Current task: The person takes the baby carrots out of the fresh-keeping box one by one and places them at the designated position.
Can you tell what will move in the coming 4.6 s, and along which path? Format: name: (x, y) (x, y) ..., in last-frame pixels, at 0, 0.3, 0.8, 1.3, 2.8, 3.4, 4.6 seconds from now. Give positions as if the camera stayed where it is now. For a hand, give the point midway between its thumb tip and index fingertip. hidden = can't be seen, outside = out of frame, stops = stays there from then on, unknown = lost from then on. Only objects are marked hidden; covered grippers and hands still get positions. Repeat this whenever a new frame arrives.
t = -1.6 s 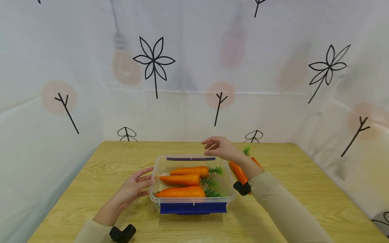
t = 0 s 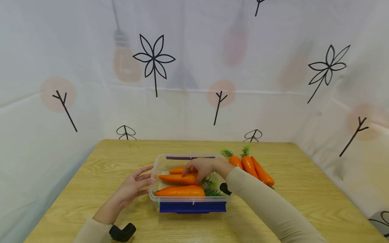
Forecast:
slim orange toy carrot with green leaves: (182, 179) (181, 179) (183, 181) (188, 167) (239, 153) (262, 156) (271, 171)
right hand: (194, 181) (192, 181) (196, 180) (202, 171) (250, 164) (270, 165) (281, 177)

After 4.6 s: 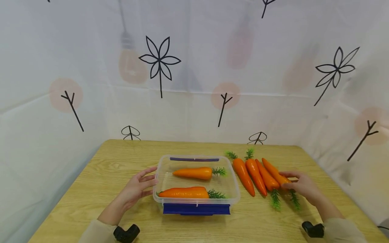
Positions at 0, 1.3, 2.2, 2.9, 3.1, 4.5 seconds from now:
right hand: (287, 180) (288, 162) (270, 151) (255, 149) (249, 149) (212, 149)

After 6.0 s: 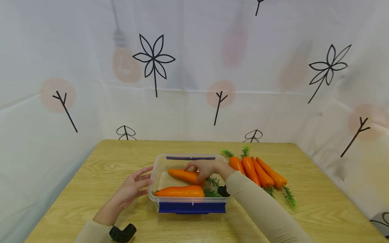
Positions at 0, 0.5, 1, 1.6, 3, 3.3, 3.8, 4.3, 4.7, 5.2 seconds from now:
thick orange toy carrot with green leaves: (188, 176) (186, 169) (189, 161) (203, 160) (244, 160) (251, 164) (268, 165) (282, 167) (287, 167) (282, 170)
right hand: (196, 179) (196, 172) (196, 164) (210, 164) (251, 167) (258, 170) (276, 171) (291, 172) (295, 172) (290, 174)

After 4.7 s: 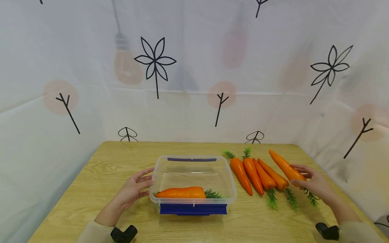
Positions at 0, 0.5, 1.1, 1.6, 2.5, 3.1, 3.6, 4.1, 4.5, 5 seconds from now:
thick orange toy carrot with green leaves: (288, 168) (283, 171) (283, 174) (283, 175) (286, 171) stops
right hand: (297, 173) (292, 175) (292, 179) (295, 178) (279, 161) (259, 155) (244, 152) (227, 152) (213, 153) (198, 158)

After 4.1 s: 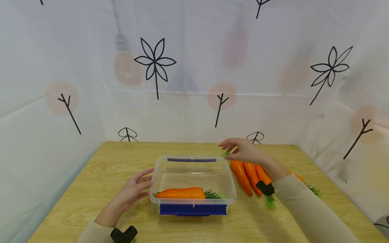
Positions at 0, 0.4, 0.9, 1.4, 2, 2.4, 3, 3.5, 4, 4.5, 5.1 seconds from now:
long orange toy carrot with green leaves: (184, 194) (184, 194) (184, 194) (184, 194) (183, 194) (183, 194) (188, 195) (193, 192) (204, 174) (227, 156) (252, 153)
right hand: (227, 153) (213, 153) (198, 159) (187, 174) (186, 194) (186, 196) (192, 196) (199, 192) (209, 175) (232, 158) (258, 155)

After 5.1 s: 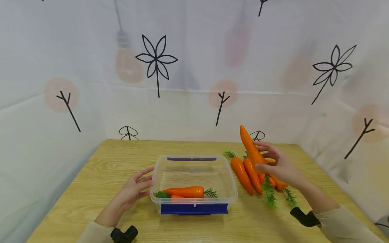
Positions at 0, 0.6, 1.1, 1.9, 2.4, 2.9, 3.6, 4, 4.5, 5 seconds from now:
long orange toy carrot with green leaves: (253, 152) (274, 155) (290, 161) (298, 164) (297, 167) (291, 173) stops
right hand: (260, 155) (282, 159) (296, 163) (303, 166) (304, 169) (297, 172) (296, 160) (288, 151) (272, 146) (254, 146)

